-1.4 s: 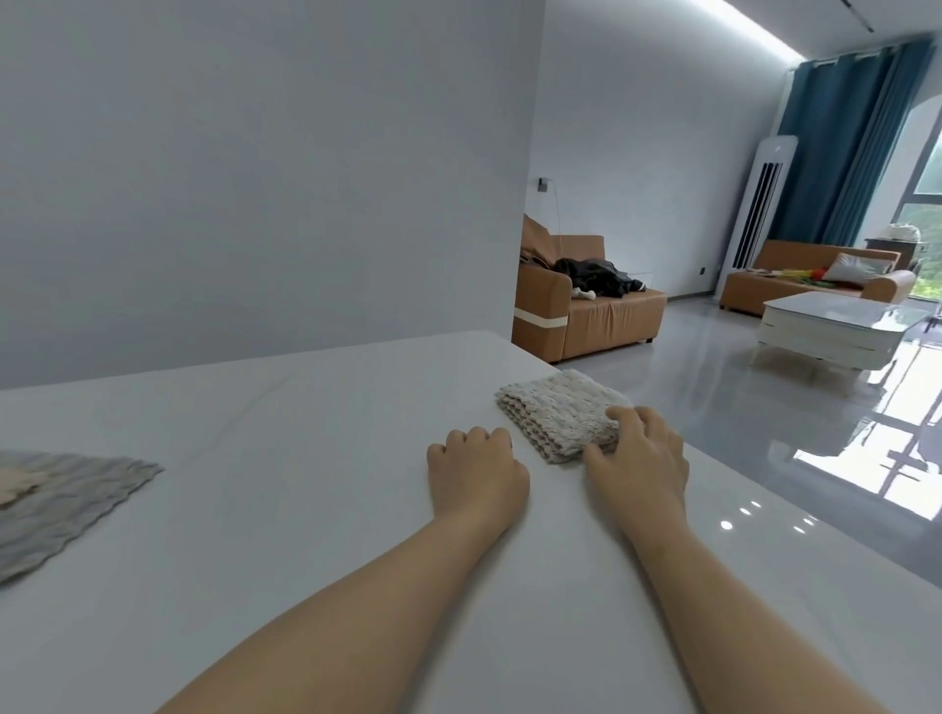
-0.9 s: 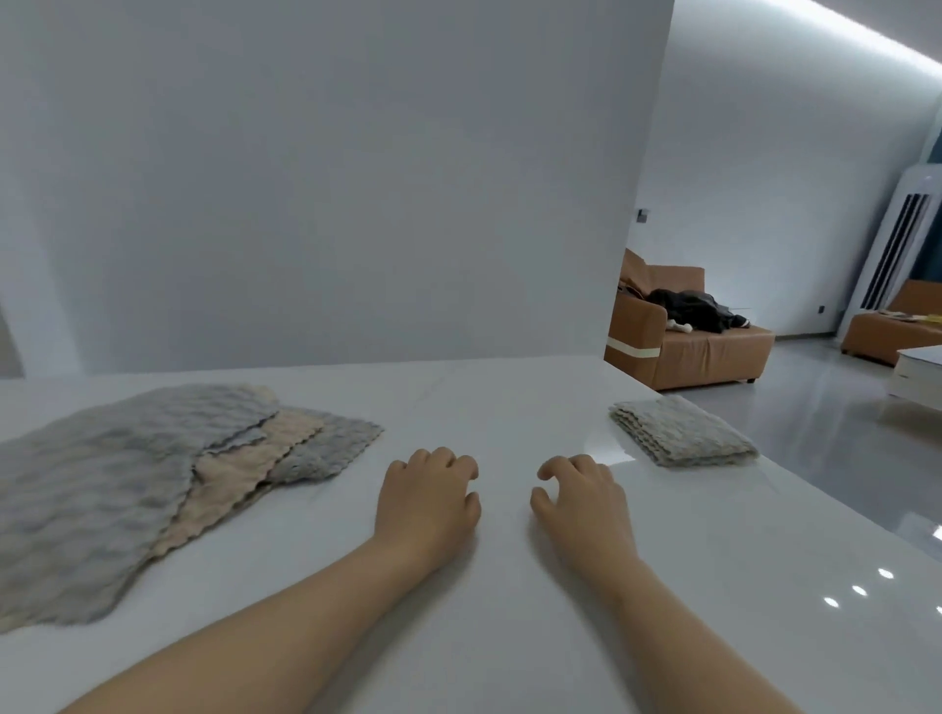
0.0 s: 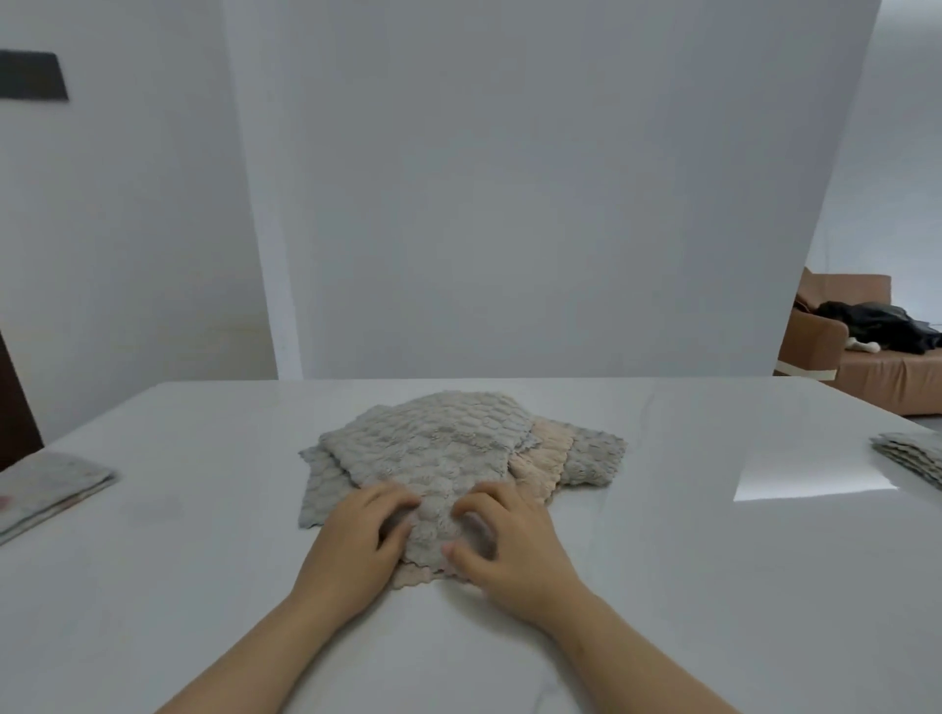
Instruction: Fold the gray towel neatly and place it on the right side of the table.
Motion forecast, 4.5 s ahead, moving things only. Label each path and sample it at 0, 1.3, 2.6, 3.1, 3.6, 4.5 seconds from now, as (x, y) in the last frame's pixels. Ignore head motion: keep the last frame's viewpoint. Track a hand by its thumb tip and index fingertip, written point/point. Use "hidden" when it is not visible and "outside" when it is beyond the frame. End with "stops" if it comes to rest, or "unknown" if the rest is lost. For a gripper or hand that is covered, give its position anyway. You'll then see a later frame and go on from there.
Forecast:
gray textured towel: (430, 453) (422, 433) outside outside (436, 713) outside
left hand: (418, 515)/(424, 502) (344, 477)/(352, 442) outside (330, 583)/(340, 595) (307, 545)/(318, 531) (355, 641)/(363, 647)
right hand: (449, 539)/(448, 505) (454, 461)/(442, 467) outside (579, 600)/(573, 619) (573, 540)/(554, 520) (523, 710)/(528, 680)

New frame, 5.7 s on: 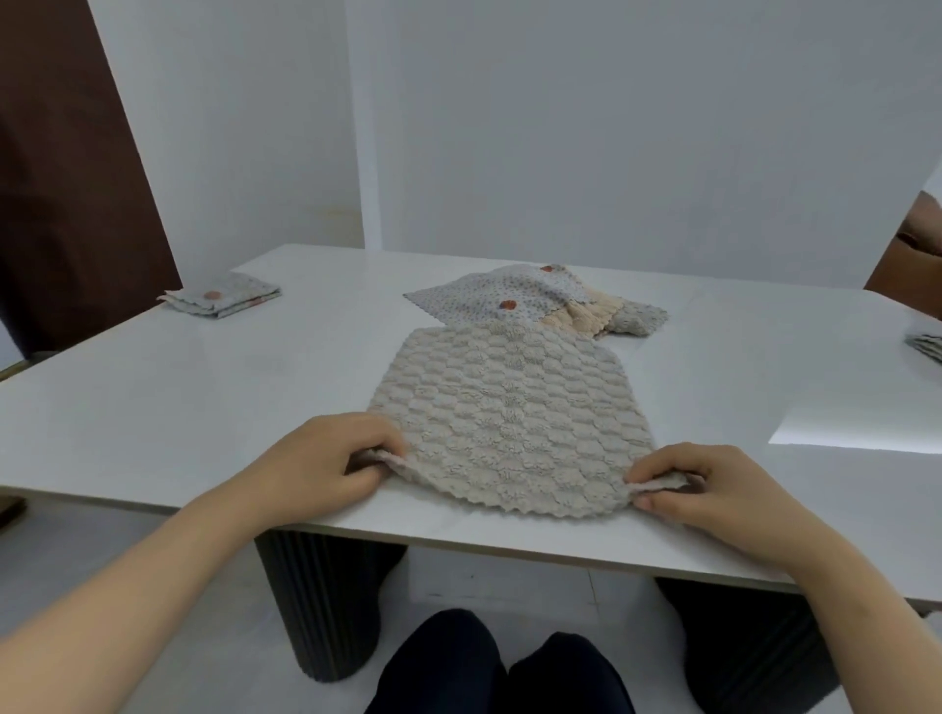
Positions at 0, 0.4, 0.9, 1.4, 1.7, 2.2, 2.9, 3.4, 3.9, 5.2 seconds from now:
gray textured towel: (512, 423) (502, 427) (493, 399) (492, 387) (493, 395) (492, 388) (475, 381) (471, 371) (470, 378) (485, 366)
left hand: (388, 470)/(426, 446) (383, 480)/(393, 452) (393, 354)/(398, 357) (409, 326)/(409, 333) (409, 337)/(407, 344) (407, 329)/(409, 329) (389, 332)/(389, 328) (379, 315)/(381, 311) (382, 324)/(381, 321) (486, 371)/(478, 340)
right hand: (631, 501)/(624, 488) (624, 492)/(621, 494) (594, 369)/(593, 379) (578, 337)/(584, 351) (573, 353)/(579, 358) (572, 353)/(578, 353) (550, 335)/(555, 328) (558, 319)/(561, 326) (563, 325)/(561, 305) (542, 317)/(538, 317)

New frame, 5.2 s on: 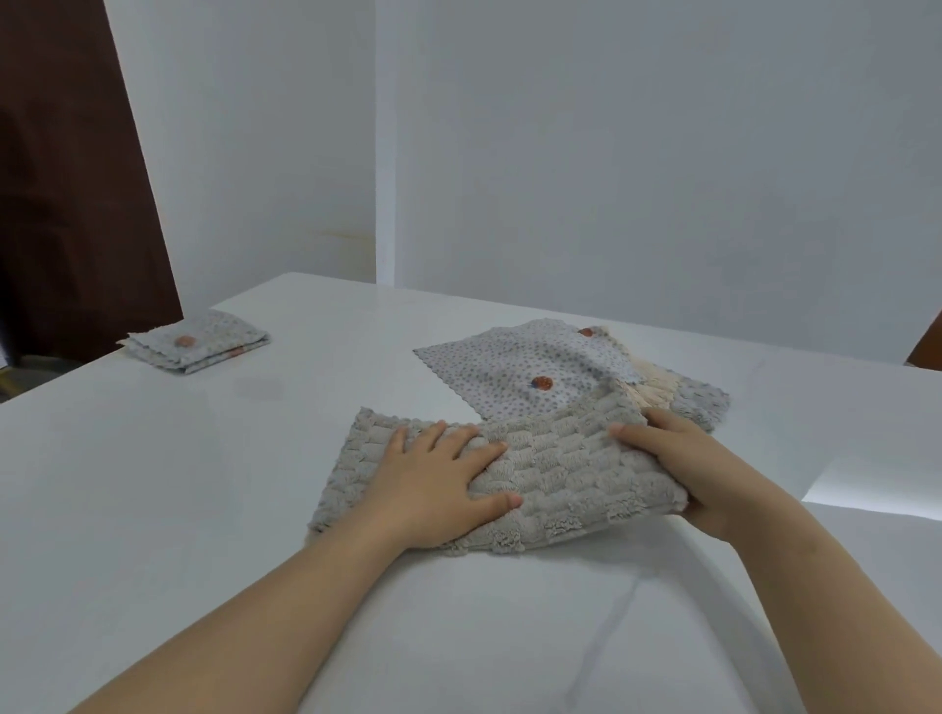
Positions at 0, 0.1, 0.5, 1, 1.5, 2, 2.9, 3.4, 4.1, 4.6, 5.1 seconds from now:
gray textured towel: (515, 478) (513, 475) (437, 485) (415, 483) (399, 496) (420, 468) (658, 433) (665, 352) (755, 359) (797, 363) (802, 352)
left hand: (516, 488)/(505, 433) (510, 464)/(496, 419) (383, 382)/(396, 400) (381, 418)/(383, 398) (409, 428)/(405, 410) (402, 465)/(328, 454) (628, 420)/(637, 403) (652, 310)/(653, 299) (770, 333)/(758, 321) (815, 351)/(793, 339) (803, 343)/(786, 336)
right hand: (598, 424)/(589, 418) (591, 412)/(581, 408) (433, 396)/(435, 390) (416, 393)/(410, 377) (406, 454)/(403, 420) (444, 468)/(493, 469) (726, 434)/(736, 433) (729, 343)/(729, 333) (828, 336)/(819, 326) (862, 342)/(855, 333) (856, 352)/(840, 334)

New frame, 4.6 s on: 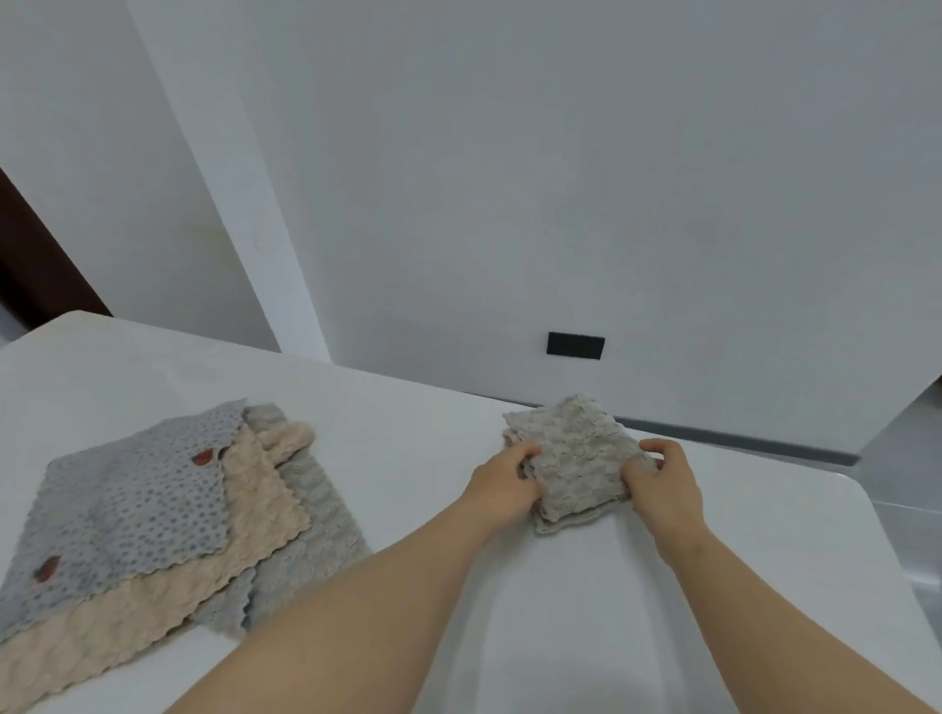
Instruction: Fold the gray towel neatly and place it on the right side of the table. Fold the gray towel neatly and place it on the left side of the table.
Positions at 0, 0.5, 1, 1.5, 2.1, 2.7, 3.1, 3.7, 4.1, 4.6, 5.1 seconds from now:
gray dotted cloth with orange spots: (125, 508) (125, 508) (125, 508) (134, 493) (58, 535) outside outside (21, 670) (61, 644) (58, 643) (23, 641)
left hand: (538, 480)/(540, 444) (506, 476)/(515, 447) (202, 536)/(233, 510) outside/(66, 544) outside outside outside outside outside outside outside
right hand: (626, 465)/(631, 444) (577, 499)/(589, 452) (273, 586)/(288, 539) (54, 584)/(112, 532) outside/(25, 633) outside outside outside outside/(31, 622) outside outside

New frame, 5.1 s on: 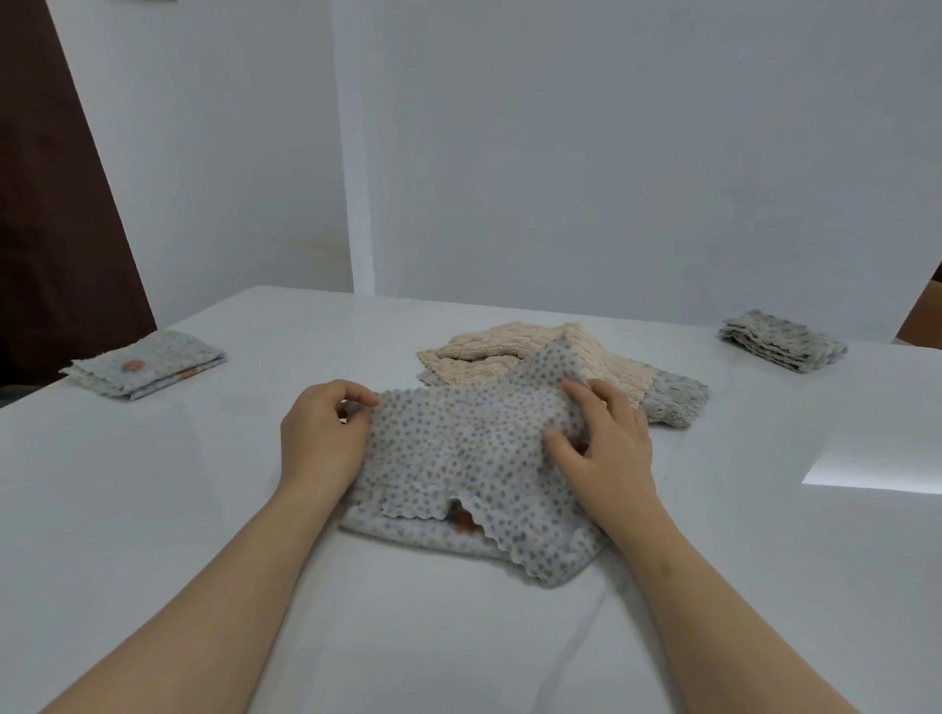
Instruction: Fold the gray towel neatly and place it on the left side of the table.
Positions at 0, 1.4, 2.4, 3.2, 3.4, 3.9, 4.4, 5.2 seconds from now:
gray dotted cloth with orange spots: (474, 464) (486, 453) (472, 487) (433, 503) (440, 502) (440, 505) (431, 498) (448, 485)
left hand: (358, 407)/(378, 403) (419, 446)/(430, 453) (383, 447)/(375, 456) (345, 434)/(340, 449) (343, 436)/(342, 447) (352, 451)/(341, 456) (346, 430)/(337, 436) (350, 422)/(332, 425)
right hand: (543, 425)/(556, 373) (513, 480)/(515, 483) (575, 446)/(579, 460) (557, 434)/(562, 452) (549, 440)/(547, 455) (538, 454)/(536, 442) (529, 460)/(520, 455) (553, 421)/(559, 442)

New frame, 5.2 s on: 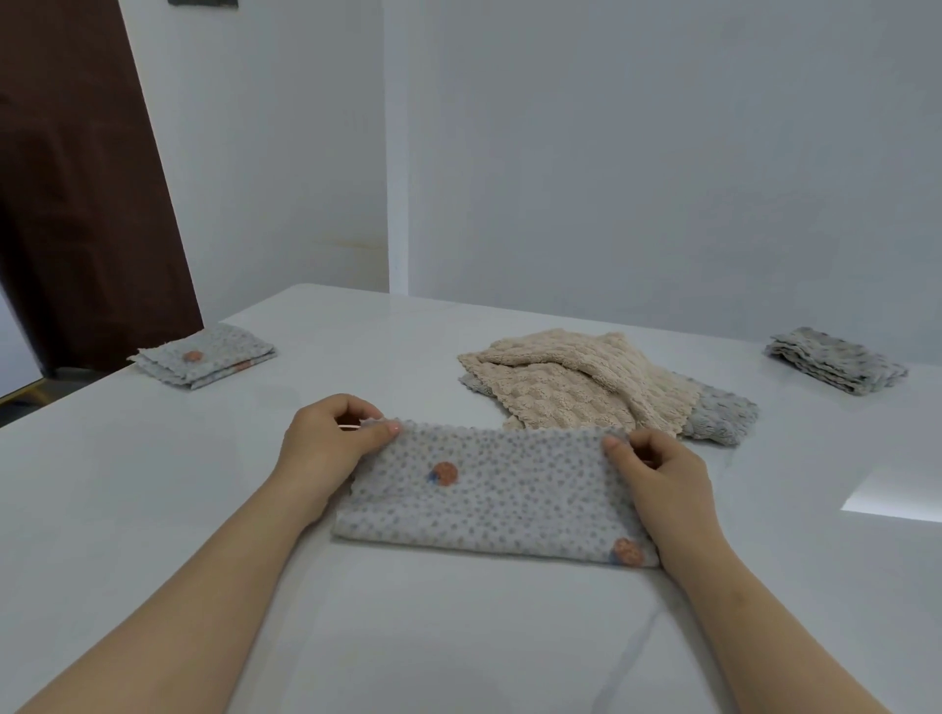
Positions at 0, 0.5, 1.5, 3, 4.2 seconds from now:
gray dotted cloth with orange spots: (496, 490) (497, 496) (510, 484) (523, 479) (546, 491)
left hand: (402, 422)/(385, 425) (401, 448)/(396, 405) (397, 410)/(388, 420) (490, 469)/(484, 429) (514, 508)/(512, 452)
right hand: (603, 433)/(610, 454) (590, 454)/(595, 439) (617, 435)/(624, 444) (495, 490)/(503, 440) (641, 472)/(641, 483)

